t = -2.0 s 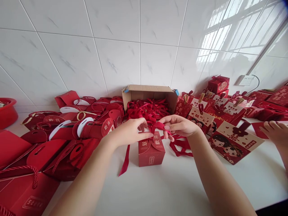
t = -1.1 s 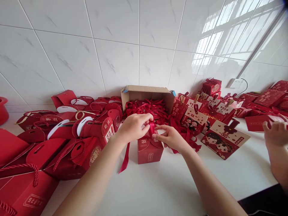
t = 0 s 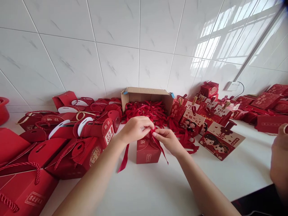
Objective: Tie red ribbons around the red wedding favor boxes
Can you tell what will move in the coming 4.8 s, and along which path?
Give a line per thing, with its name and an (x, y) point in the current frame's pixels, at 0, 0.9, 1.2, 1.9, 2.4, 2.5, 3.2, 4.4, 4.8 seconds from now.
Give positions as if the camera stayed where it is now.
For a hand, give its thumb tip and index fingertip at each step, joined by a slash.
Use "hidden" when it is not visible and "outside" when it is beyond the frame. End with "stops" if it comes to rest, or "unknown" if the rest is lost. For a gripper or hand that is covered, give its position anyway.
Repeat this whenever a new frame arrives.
red favor box with gold lettering: (148, 149) (150, 150) (149, 149) (149, 153) (148, 153) (148, 151) (148, 155) stops
red satin ribbon: (152, 133) (150, 135) (149, 134) (152, 135) (150, 131) (150, 132) (149, 137) (149, 139) (148, 141)
left hand: (150, 127)/(153, 131) (143, 140)/(136, 137) (137, 132)/(139, 133) (152, 127)/(157, 126) (144, 123)/(141, 122) (147, 123)/(141, 126) (152, 141)/(150, 133) (149, 141)/(148, 140) (148, 141)/(146, 141)
right hand: (153, 133)/(150, 137) (153, 135)/(151, 137) (153, 135)/(152, 137) (149, 140)/(148, 143) (149, 135)/(157, 144) (150, 134)/(157, 144) (150, 136)/(156, 147) (151, 137)/(154, 138) (146, 145)/(146, 140)

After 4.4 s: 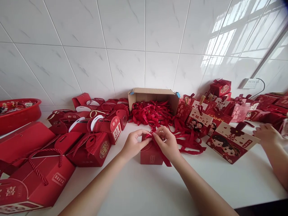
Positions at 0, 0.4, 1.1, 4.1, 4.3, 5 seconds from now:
red satin ribbon: (152, 136) (151, 137) (152, 135) (147, 151) stops
left hand: (151, 138)/(151, 137) (151, 137)/(149, 137) (149, 134)/(148, 131) (151, 147)/(148, 149) (150, 147)/(146, 147) (154, 142)/(150, 145)
right hand: (153, 134)/(156, 135) (149, 141)/(149, 136) (151, 137)/(149, 143) unknown

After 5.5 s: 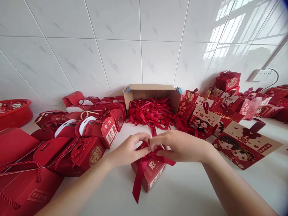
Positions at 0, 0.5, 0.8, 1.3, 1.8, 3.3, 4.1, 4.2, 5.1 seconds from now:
left hand: (153, 148)/(152, 149) (154, 145)/(143, 152) (155, 149)/(148, 153) (155, 154)/(144, 157) (156, 156)/(152, 157) (155, 157)/(148, 154) (156, 160)/(147, 156) (157, 160)/(147, 156) (153, 159)/(141, 155)
right hand: (160, 152)/(151, 155) (158, 144)/(155, 141) (162, 146)/(160, 142) (163, 144)/(168, 139) (166, 145)/(165, 143) (177, 173)/(179, 185) (158, 151)/(155, 149) (156, 152)/(156, 149) (159, 153)/(158, 152)

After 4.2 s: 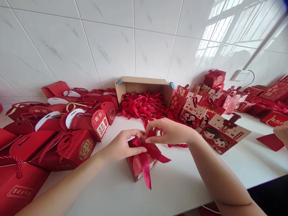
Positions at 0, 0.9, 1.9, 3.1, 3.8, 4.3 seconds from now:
red favor box with gold lettering: (142, 161) (142, 161) (142, 160) (145, 166) (142, 158) (143, 159)
left hand: (149, 149)/(139, 146) (145, 148)/(134, 146) (147, 149)/(132, 147) (148, 147)/(131, 147) (134, 122)/(142, 136) (124, 123)/(129, 129)
right hand: (148, 142)/(148, 139) (151, 143)/(150, 142) (155, 146)/(159, 142) (156, 143)/(160, 142) (154, 130)/(152, 132) (145, 148)/(145, 150)

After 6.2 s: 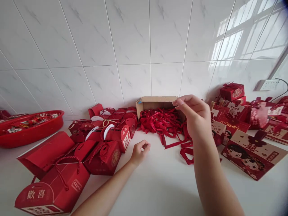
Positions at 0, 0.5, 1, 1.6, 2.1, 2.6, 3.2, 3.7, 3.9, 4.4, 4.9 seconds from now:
red favor box with cord handles: (120, 137) (120, 137) (130, 143) (157, 150) (156, 151) (156, 152) (156, 151) (157, 150) (156, 152) (154, 153) (153, 152)
red satin ribbon: hidden hidden hidden (184, 128) (187, 120) (204, 115) (211, 108) (188, 109) (180, 108) (172, 119) (173, 117)
right hand: (177, 102)/(176, 104) (185, 107)/(184, 110) (176, 124)/(175, 125) (179, 119)/(178, 119) (190, 106)/(192, 102) (209, 99)/(216, 92) (208, 97)/(202, 106) (193, 104)/(193, 115) (185, 107)/(196, 123) (177, 118)/(187, 126) (178, 114)/(182, 122)

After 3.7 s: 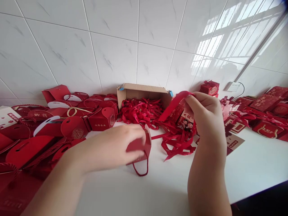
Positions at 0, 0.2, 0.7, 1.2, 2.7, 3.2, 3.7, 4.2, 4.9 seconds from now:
red favor box with cord handles: (139, 147) (137, 147) (135, 148) stops
red satin ribbon: (179, 100) (170, 99) (160, 112) (161, 109) (164, 146) (165, 148) (166, 148) (165, 148) (163, 147)
left hand: (141, 154)/(139, 147) (135, 138)/(137, 138) (131, 142)/(135, 142) (133, 137)/(142, 131) (133, 133)/(139, 131) (136, 137)/(139, 137) (135, 137)/(141, 138) (135, 137)/(138, 139) (137, 135)/(139, 134)
right hand: (186, 95)/(184, 108) (177, 98)/(186, 116) (166, 110)/(176, 120) (168, 105)/(171, 115) (155, 127)/(152, 127) (158, 126)/(160, 125) (158, 130)/(158, 127) (157, 132)/(158, 129) (146, 132)/(148, 127)

